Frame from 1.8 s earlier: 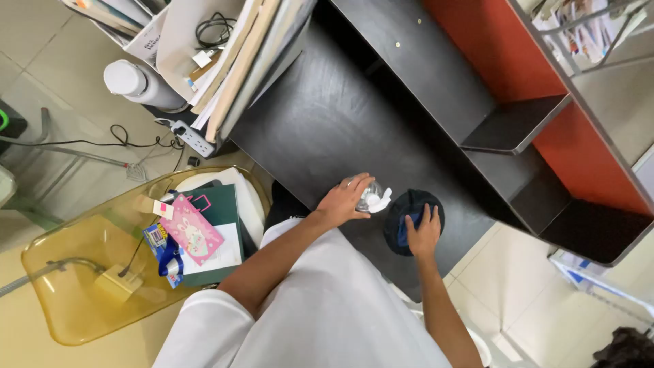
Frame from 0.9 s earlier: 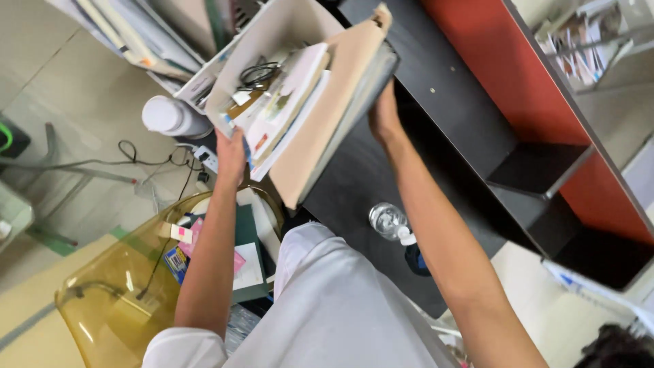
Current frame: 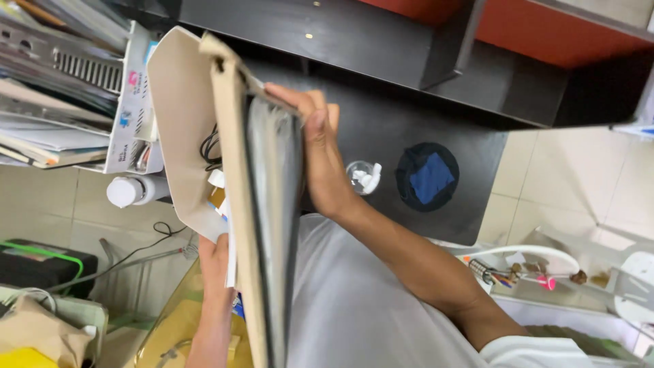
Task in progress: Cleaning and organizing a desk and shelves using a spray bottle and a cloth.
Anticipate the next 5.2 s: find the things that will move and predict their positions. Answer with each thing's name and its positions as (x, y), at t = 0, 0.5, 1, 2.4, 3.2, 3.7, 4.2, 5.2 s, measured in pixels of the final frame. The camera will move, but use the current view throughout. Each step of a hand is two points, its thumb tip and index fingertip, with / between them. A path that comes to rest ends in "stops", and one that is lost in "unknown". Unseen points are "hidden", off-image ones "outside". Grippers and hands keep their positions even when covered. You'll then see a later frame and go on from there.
clear spray bottle with white trigger: (363, 178) (363, 178) (363, 178) (363, 178) (363, 178) (363, 178) (363, 178) (350, 152)
blue and black cloth: (427, 177) (427, 177) (427, 177) (434, 185) (448, 210) (414, 236) (322, 252) (256, 183)
beige file holder with books and folders: (230, 174) (507, 223) (634, 243) (547, 233) (565, 224) (563, 215) (541, 212) (467, 201)
left hand: (225, 234)/(223, 213) (401, 313)/(377, 273) (525, 261)/(489, 228) (465, 191)/(454, 185) (476, 237)/(463, 227) (434, 256)/(420, 247) (333, 275)/(321, 269) (226, 141)/(199, 127)
right hand: (318, 114)/(271, 90) (459, 189)/(433, 188) (555, 217)/(525, 208) (616, 240)/(596, 229) (596, 207)/(582, 200) (618, 200)/(608, 194) unknown

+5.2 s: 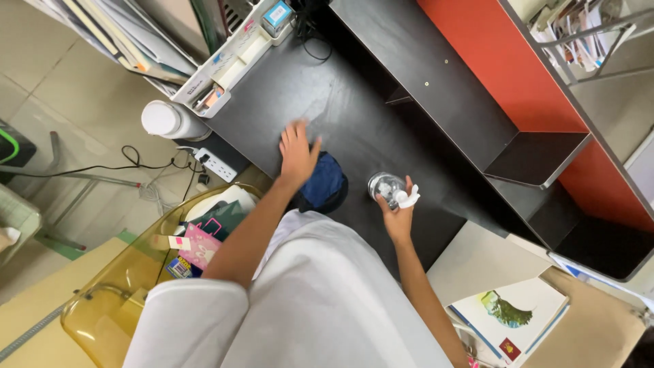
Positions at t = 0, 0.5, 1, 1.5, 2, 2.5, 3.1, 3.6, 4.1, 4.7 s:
clear spray bottle with white trigger: (390, 191) (395, 199) (398, 193) (391, 190) (384, 201) (337, 205) (318, 205) (317, 202) (322, 181) (306, 195)
blue and black cloth: (323, 183) (320, 168) (320, 168) (320, 168) (306, 175) (301, 175) (304, 163) (309, 162) (301, 167) (311, 157)
bundle of black cables: (312, 29) (311, 21) outside outside (285, 31) stops
left hand: (320, 138)/(306, 116) (318, 20)/(308, 10) outside (308, 3)/outside (311, 182)/(307, 157) (308, 208)/(310, 179) (306, 203)/(310, 179) (308, 207)/(313, 187) stops
right hand: (378, 194)/(408, 175) (383, 198)/(412, 182) (387, 191)/(416, 177) (389, 184)/(416, 175) (387, 189)/(412, 168) (311, 190)/(309, 177) (278, 200)/(284, 184) (275, 195)/(286, 189) (287, 164)/(296, 160) (262, 187)/(268, 178)

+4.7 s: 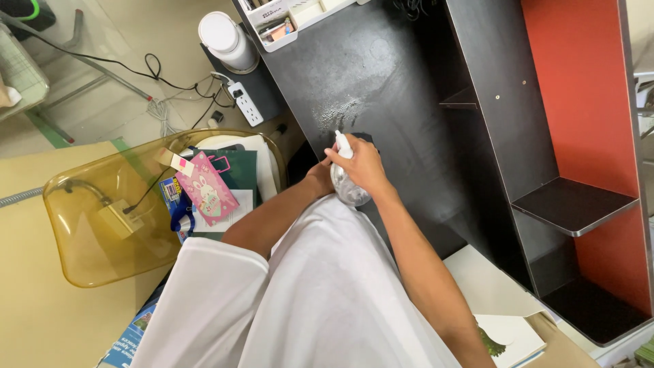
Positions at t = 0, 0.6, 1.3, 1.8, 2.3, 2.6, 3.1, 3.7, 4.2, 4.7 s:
clear spray bottle with white trigger: (347, 177) (395, 175) (403, 173) (388, 160) (432, 175) (426, 161) (429, 151) (436, 223) (431, 197) (431, 197)
blue and black cloth: (361, 143) (357, 164) (356, 162) (355, 160) (358, 163) (355, 167) (360, 173) (356, 173) (386, 141) (413, 124)
left hand: (341, 188)/(351, 171) (349, 190)/(365, 169) (349, 189)/(365, 167) (351, 189)/(365, 168) (350, 189)/(366, 168) (348, 188)/(364, 166) (352, 195)/(369, 177) (359, 194)/(368, 174) (386, 165)/(392, 144) (404, 143)/(410, 124)
right hand: (329, 149)/(336, 144) (386, 148)/(394, 142) (392, 148)/(402, 146) (376, 131)/(383, 126) (437, 143)/(439, 146) (432, 123)/(438, 123) (441, 121)/(443, 123) (450, 219)/(475, 227) (385, 166)/(394, 151) (406, 144)/(418, 134)

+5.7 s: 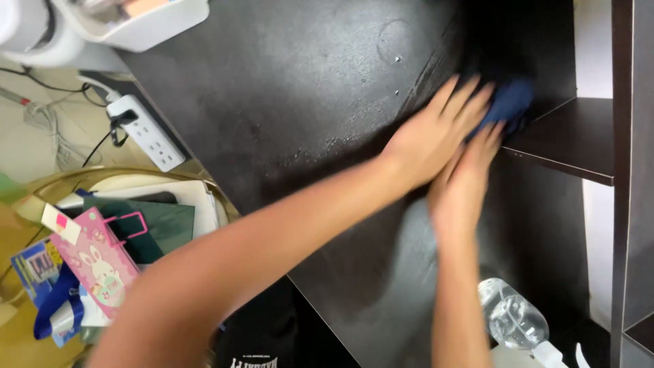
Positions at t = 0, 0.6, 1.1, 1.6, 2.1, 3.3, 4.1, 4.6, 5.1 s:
blue and black cloth: (495, 105) (569, 63) (479, 152) (395, 235) (387, 134) (262, 189) (306, 133) (256, 200) (167, 67)
left hand: (463, 141)/(488, 97) (526, 104)/(544, 57) (520, 185)/(550, 145) (372, 292)/(398, 247) (367, 181)/(378, 138) (251, 253)/(258, 211) (280, 184)/(291, 142) (243, 255)/(249, 212) (183, 146)/(171, 91)
right hand: (460, 142)/(495, 115) (573, 99)/(578, 64) (565, 155)/(570, 125) (368, 304)/(395, 262) (363, 166)/(397, 131) (235, 241)/(275, 201) (268, 165)/(303, 134) (236, 242)/(262, 206) (153, 129)/(173, 80)

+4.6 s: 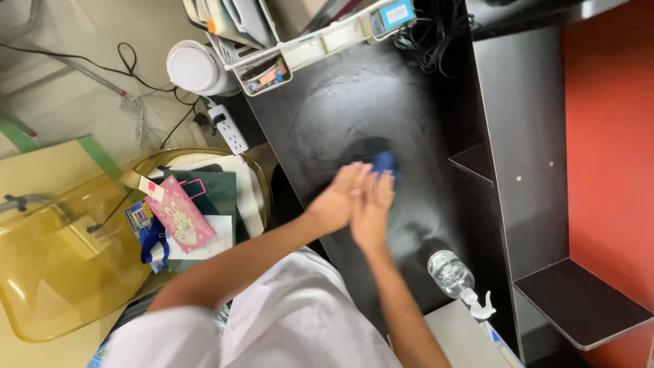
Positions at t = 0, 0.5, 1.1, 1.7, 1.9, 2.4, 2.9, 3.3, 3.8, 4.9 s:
blue and black cloth: (371, 164) (344, 75) (379, 134) (350, 229) (365, 243) (336, 129) (408, 278) (409, 288) (362, 131) (324, 105)
left hand: (355, 199)/(366, 170) (335, 123)/(340, 89) (362, 167)/(371, 137) (334, 261)/(346, 236) (347, 266)/(363, 248) (319, 171)/(328, 142) (379, 295)/(399, 279) (381, 301)/(400, 288) (350, 167)/(354, 141) (322, 144)/(316, 113)
right hand: (354, 189)/(371, 169) (327, 109)/(343, 82) (361, 153)/(377, 134) (335, 258)/(349, 236) (348, 265)/(364, 248) (318, 163)/(339, 138) (381, 300)/(402, 284) (386, 305)/(404, 291) (350, 164)/(361, 140) (319, 135)/(322, 109)

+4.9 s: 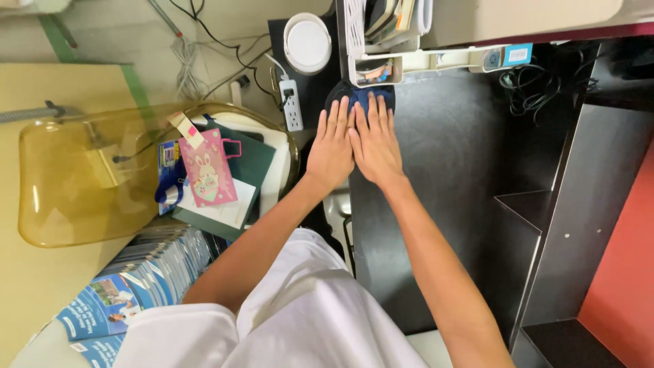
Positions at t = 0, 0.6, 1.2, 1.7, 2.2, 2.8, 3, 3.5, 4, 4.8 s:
blue and black cloth: (361, 100) (424, 277) (437, 167) (467, 286) (460, 321) (475, 292) (477, 318) (466, 358) (481, 229) (465, 356)
left hand: (352, 143)/(350, 108) (395, 293)/(419, 277) (406, 202)/(425, 173) (431, 303)/(458, 288) (433, 334)/(463, 332) (438, 296)/(466, 286) (443, 328)/(474, 320) (439, 355)/(468, 356) (443, 247)/(473, 228) (438, 356)/(463, 354)
right hand: (351, 133)/(358, 104) (400, 294)/(421, 281) (415, 200)/(434, 174) (438, 310)/(463, 297) (420, 318)/(453, 316) (438, 316)/(473, 304) (440, 341)/(470, 333) (429, 346)/(460, 352) (439, 252)/(475, 233) (433, 353)/(458, 359)

